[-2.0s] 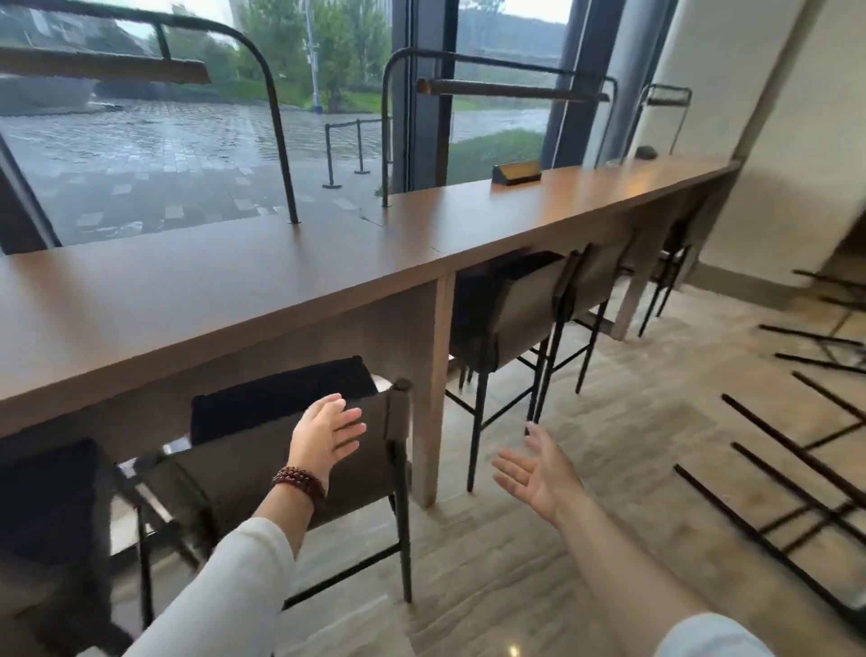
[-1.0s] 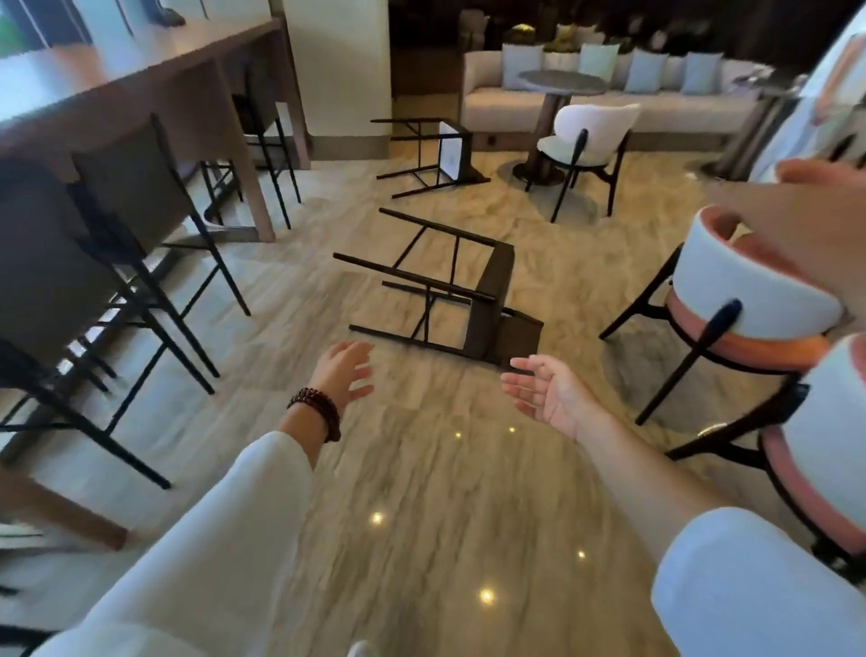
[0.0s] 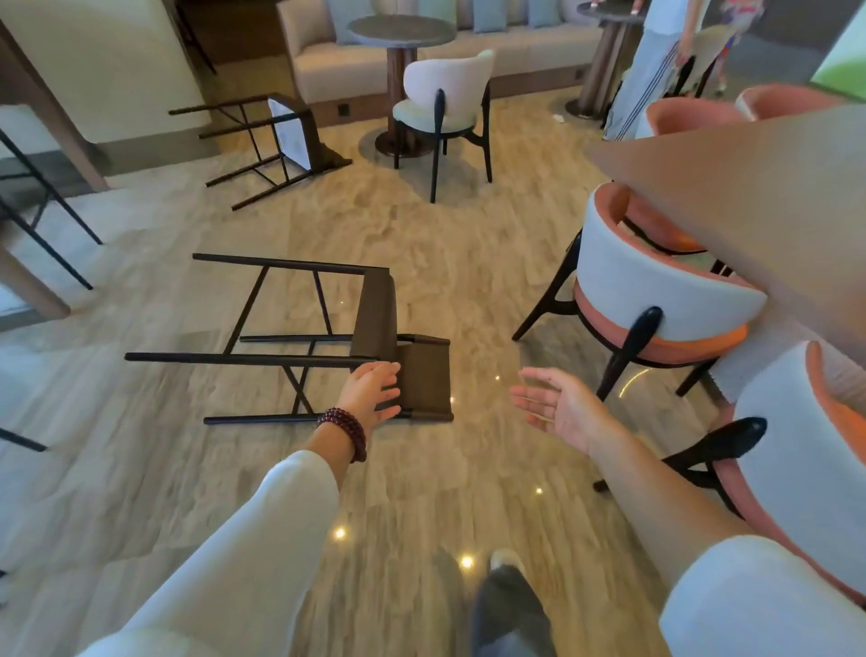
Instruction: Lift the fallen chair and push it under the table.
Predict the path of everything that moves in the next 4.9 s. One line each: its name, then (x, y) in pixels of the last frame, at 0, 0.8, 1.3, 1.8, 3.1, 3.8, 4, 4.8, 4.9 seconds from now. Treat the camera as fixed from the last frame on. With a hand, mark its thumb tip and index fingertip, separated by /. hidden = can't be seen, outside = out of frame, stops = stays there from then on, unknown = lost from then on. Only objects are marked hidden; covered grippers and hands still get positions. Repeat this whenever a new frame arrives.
brown leather bar stool with black legs: (355, 339) (355, 339) (355, 339) (355, 339) (352, 353) (318, 308) (296, 287) (172, 225) (159, 218)
left hand: (397, 367)/(394, 367) (438, 280)/(437, 283) (437, 291)/(438, 291) (441, 344)/(443, 345) (439, 370)/(449, 371) (420, 346)/(421, 345) (396, 319)/(396, 317) (254, 229)/(256, 231) (220, 213)/(221, 209)
right hand: (533, 372)/(522, 372) (507, 258)/(501, 264) (487, 266)/(482, 271) (466, 315)/(463, 321) (443, 346)/(441, 354) (418, 286)/(417, 301) (395, 256)/(390, 272) (241, 174)/(244, 188) (235, 179)/(226, 183)

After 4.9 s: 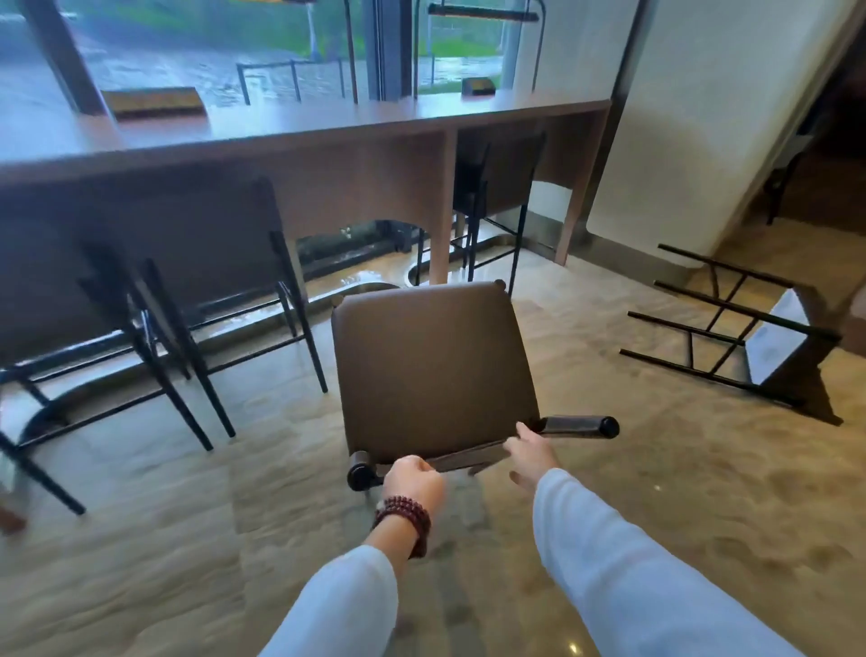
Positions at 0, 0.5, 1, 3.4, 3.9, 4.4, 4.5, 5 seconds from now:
brown leather bar stool with black legs: (433, 379) (430, 306) (415, 270) hidden hidden (397, 184) stops
left hand: (427, 467)/(439, 462) (415, 369)/(421, 335) (401, 303)/(405, 278) unknown
right hand: (512, 435)/(513, 419) (503, 346)/(480, 319) (478, 289)/(464, 283) unknown

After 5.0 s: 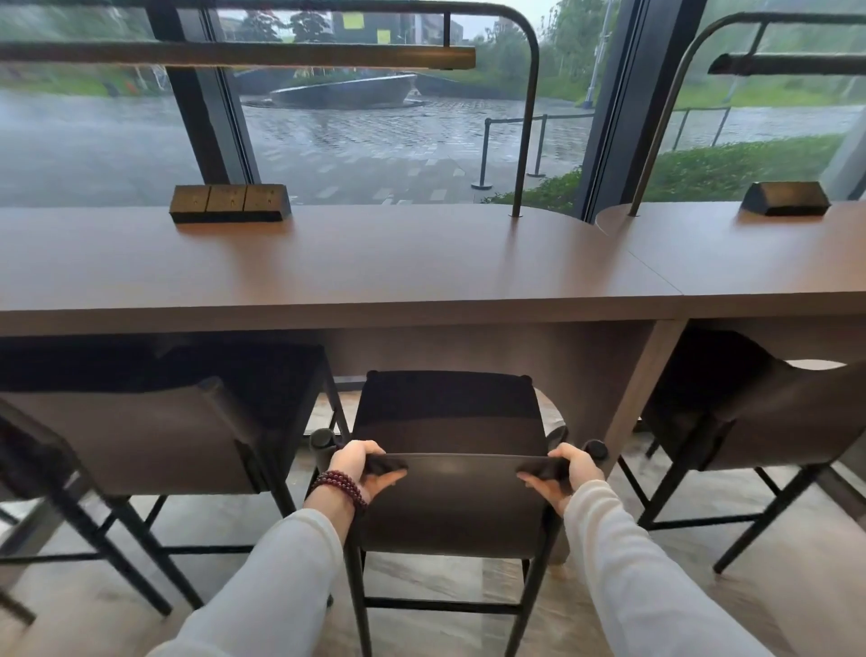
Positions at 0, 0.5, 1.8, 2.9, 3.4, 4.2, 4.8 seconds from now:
brown leather bar stool with black legs: (451, 481) (443, 477) (358, 554) hidden hidden hidden hidden
left hand: (387, 458)/(384, 451) (372, 454)/(370, 449) (533, 641)/(559, 637) unknown
right hand: (543, 456)/(550, 458) (528, 464)/(534, 465) outside unknown

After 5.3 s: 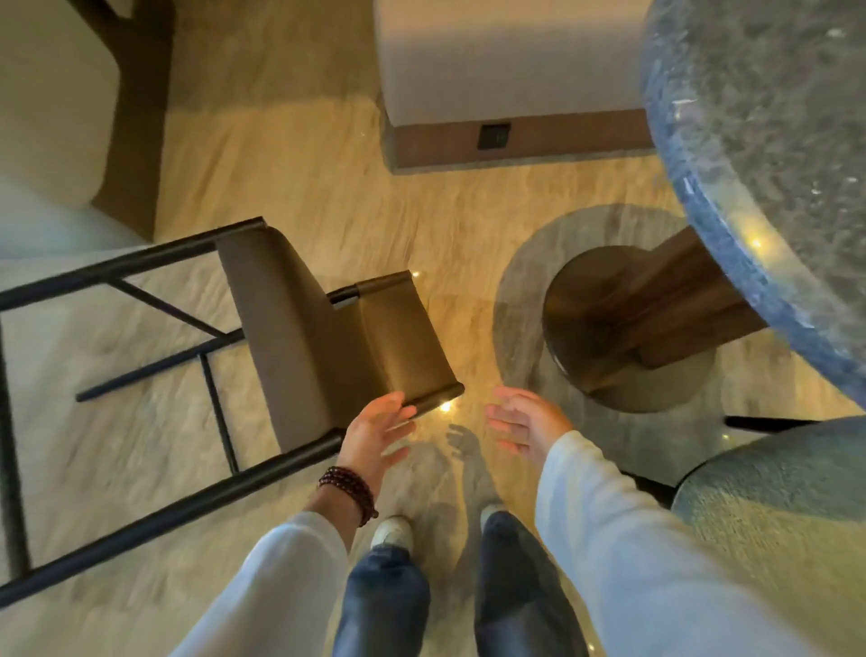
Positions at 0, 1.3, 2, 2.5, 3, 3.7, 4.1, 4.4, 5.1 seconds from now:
brown leather bar stool with black legs: (277, 350) (265, 358) (266, 337) (262, 339) (241, 350) (106, 395) outside outside outside
left hand: (395, 401)/(404, 398) (407, 403)/(399, 410) (398, 389)/(388, 396) (396, 391)/(394, 391) (390, 398)/(384, 398) (298, 431)/(288, 440) (141, 487)/(148, 489) outside unknown
right hand: (507, 404)/(491, 395) (452, 384)/(458, 386) (442, 365)/(446, 369) (435, 354)/(450, 359) (427, 352)/(441, 366) (353, 359)/(369, 363) (189, 394)/(213, 418) outside unknown

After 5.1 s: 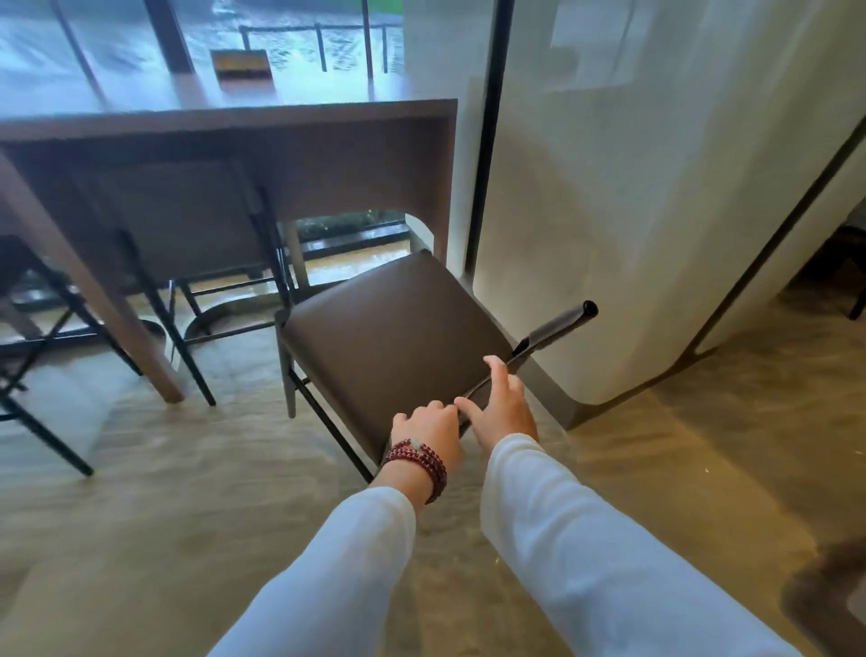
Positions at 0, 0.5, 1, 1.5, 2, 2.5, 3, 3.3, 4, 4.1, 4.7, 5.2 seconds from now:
brown leather bar stool with black legs: (399, 352) (377, 291) (366, 273) (375, 275) (397, 278) (402, 246) (399, 215) (398, 190) (381, 174) (379, 174) (384, 188) (387, 187)
left hand: (448, 430)/(451, 408) (361, 325)/(355, 317) (343, 306)/(336, 303) (382, 293)/(374, 281) (366, 293)/(364, 293) (358, 231)/(353, 231) (352, 175)/(349, 174) (352, 152)/(348, 151) (342, 162)/(346, 163) (341, 164)/(344, 165) (353, 188)/(351, 188) (340, 154)/(326, 156)
right hand: (466, 393)/(478, 367) (431, 301)/(403, 277) (408, 274)/(381, 267) (448, 258)/(436, 249) (445, 260)/(439, 261) (429, 208)/(423, 206) (424, 170)/(422, 169) (418, 146)/(417, 145) (410, 154)/(410, 157) (409, 156)/(409, 158) (420, 179)/(420, 177) (424, 152)/(437, 152)

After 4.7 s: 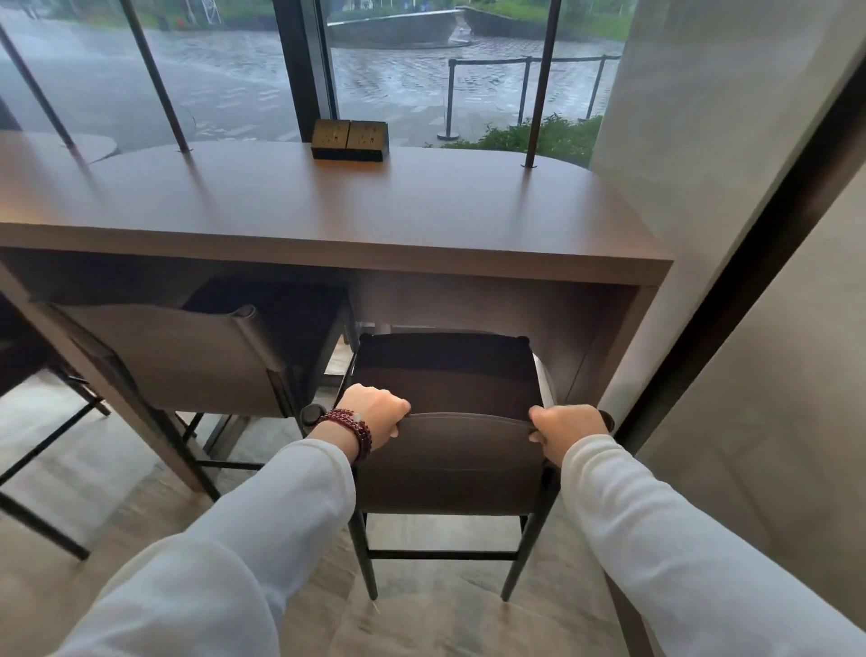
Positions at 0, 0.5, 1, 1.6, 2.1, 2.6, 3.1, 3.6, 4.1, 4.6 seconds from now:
brown leather bar stool with black legs: (447, 440) (445, 458) (442, 449) (428, 418) (452, 385) (452, 365) (447, 363) (427, 363) (403, 353) (401, 352)
left hand: (392, 417)/(392, 411) (365, 380)/(345, 368) (358, 403)/(352, 419) (333, 389)/(322, 389) (377, 361)/(357, 355) (371, 334)/(355, 335) (369, 341)/(327, 316) (323, 358)/(339, 310) (238, 337)/(243, 316) (252, 332)/(246, 331)
right hand: (533, 425)/(536, 415) (553, 395)/(588, 386) (553, 412)/(567, 429) (522, 410)/(551, 408) (548, 365)/(568, 360) (531, 342)/(552, 338) (518, 352)/(563, 325) (463, 349)/(463, 331) (330, 340)/(345, 318) (333, 333)/(345, 317)

